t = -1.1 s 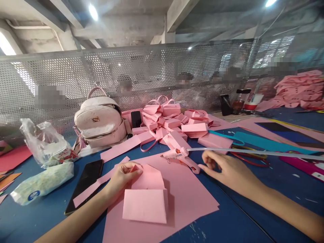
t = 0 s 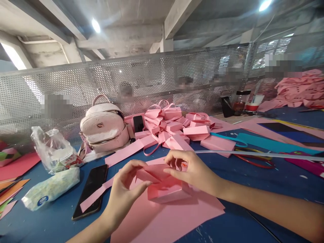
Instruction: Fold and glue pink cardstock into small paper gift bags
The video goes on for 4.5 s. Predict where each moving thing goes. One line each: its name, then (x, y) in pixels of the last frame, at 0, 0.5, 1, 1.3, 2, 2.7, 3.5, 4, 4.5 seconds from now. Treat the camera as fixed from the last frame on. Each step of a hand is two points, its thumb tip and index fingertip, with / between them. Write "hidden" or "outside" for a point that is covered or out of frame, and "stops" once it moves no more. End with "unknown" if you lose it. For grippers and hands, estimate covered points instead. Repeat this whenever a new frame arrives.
folded pink paper bag: (165, 184) (159, 188) (159, 191) (159, 191) (157, 193) (156, 194) stops
left hand: (151, 177)/(148, 167) (142, 173)/(143, 175) (143, 177)/(142, 176) (143, 180)/(141, 179) (144, 180)/(142, 180) stops
right hand: (164, 168)/(168, 170) (164, 173)/(166, 176) (163, 174)/(165, 178) (161, 175)/(163, 179) (159, 175)/(161, 180) (157, 176)/(159, 182) (155, 179)/(157, 185) stops

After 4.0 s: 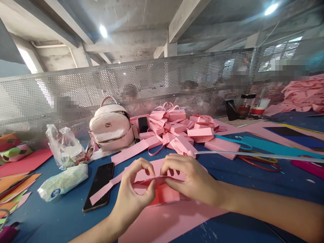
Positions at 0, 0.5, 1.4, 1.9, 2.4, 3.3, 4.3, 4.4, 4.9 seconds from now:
folded pink paper bag: (164, 190) (164, 191) (162, 190) (162, 191) (165, 185) (168, 175) (159, 192) (159, 191) (158, 186)
left hand: (153, 178)/(152, 178) (153, 177)/(152, 177) (154, 179)/(153, 179) (155, 179)/(153, 180) (152, 175)/(151, 176) (154, 165)/(156, 170) (152, 163)/(147, 182) (152, 164)/(148, 182) (149, 163)/(146, 184)
right hand: (162, 175)/(164, 180) (161, 176)/(164, 180) (159, 177)/(164, 181) (159, 178)/(163, 182) (171, 169)/(169, 174) (170, 158)/(175, 160) (153, 160)/(157, 162) (153, 161)/(157, 165) (161, 173)/(160, 170)

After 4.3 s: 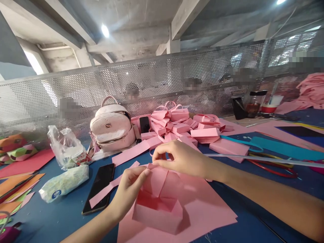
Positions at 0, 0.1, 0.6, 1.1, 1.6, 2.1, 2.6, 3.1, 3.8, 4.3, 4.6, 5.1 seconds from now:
folded pink paper bag: (158, 199) (159, 198) (157, 193) (157, 195) (155, 194) (156, 194) (159, 192) (161, 194) (160, 195) (161, 196) (160, 196) (157, 195)
left hand: (151, 167)/(146, 187) (151, 168)/(147, 187) (148, 167)/(145, 189) (146, 167)/(141, 188) (146, 171)/(144, 193) (150, 170)/(144, 192) (155, 172)/(153, 190) (158, 175)/(159, 196) (157, 175)/(157, 194) (158, 175)/(151, 197) (155, 173)/(147, 193) (155, 173)/(152, 191)
right hand: (152, 163)/(156, 166) (153, 165)/(157, 169) (160, 179)/(159, 175) (169, 192)/(161, 180) (169, 186)/(161, 182) (163, 178)/(158, 176) (161, 166)/(152, 169) (153, 169)/(152, 172) (155, 169)/(156, 173) (159, 162)/(156, 171) (157, 166)/(159, 168) (163, 164)/(160, 170)

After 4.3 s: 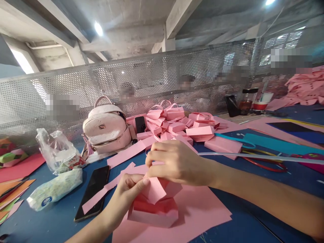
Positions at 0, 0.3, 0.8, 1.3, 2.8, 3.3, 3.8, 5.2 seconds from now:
folded pink paper bag: (154, 199) (153, 199) (151, 198) (152, 200) (152, 200) (151, 199) (148, 198) (144, 192)
left hand: (151, 177)/(145, 200) (149, 175)/(141, 196) (149, 174)/(146, 194) (150, 178)/(149, 193) (146, 177)/(149, 194) (145, 177)/(149, 193) (144, 177)/(148, 192) (140, 170)/(143, 169)
right hand: (151, 164)/(150, 173) (150, 168)/(153, 170) (156, 165)/(153, 172) (150, 169)/(153, 172) (149, 170)/(150, 167) (149, 169)/(153, 169) (147, 171)/(149, 173) (148, 165)/(152, 168)

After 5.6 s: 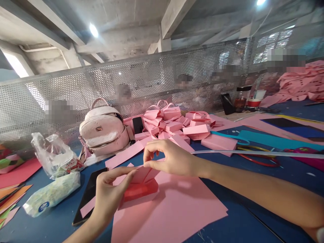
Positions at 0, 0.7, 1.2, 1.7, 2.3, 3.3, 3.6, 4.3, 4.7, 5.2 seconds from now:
pink hot glue gun: hidden (185, 156) (185, 156) (185, 156) (185, 156) (185, 156) (180, 160) (152, 159) (150, 156) (151, 154)
folded pink paper bag: (141, 185) (144, 186) (140, 188) (135, 175) (140, 172) (134, 165) (131, 166) (134, 171) (137, 174) (138, 174)
left hand: (135, 171)/(138, 169) (140, 175)/(145, 174) (142, 180)/(150, 177) (127, 164)/(131, 161) (126, 163)/(128, 163) (128, 163)/(132, 158) (124, 166)/(132, 156) (129, 168)/(138, 160) (131, 169)/(141, 163) (131, 169)/(141, 163)
right hand: (145, 164)/(148, 166) (146, 169)/(148, 174) (141, 178)/(145, 180) (143, 172)/(139, 154) (144, 155)/(145, 155) (195, 169)/(188, 156) (183, 164)/(182, 161) (163, 162)/(167, 166) (163, 161)/(167, 167) (162, 159)/(168, 168)

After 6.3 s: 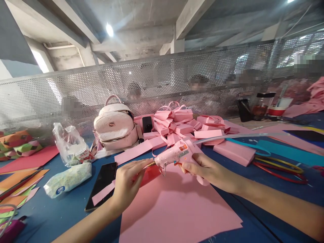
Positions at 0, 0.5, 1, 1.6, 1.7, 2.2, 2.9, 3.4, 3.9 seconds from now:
pink hot glue gun: (180, 153) (182, 154) (185, 153) (191, 152) (193, 152) (192, 152) (184, 153) (181, 154) (180, 154)
right hand: (180, 162)/(185, 170) (183, 161)/(188, 170) (186, 160)/(192, 170) (193, 158)/(199, 169) (195, 158)/(200, 170) (194, 159)/(200, 170) (185, 162)/(190, 171) (181, 162)/(186, 171) (179, 162)/(186, 170)

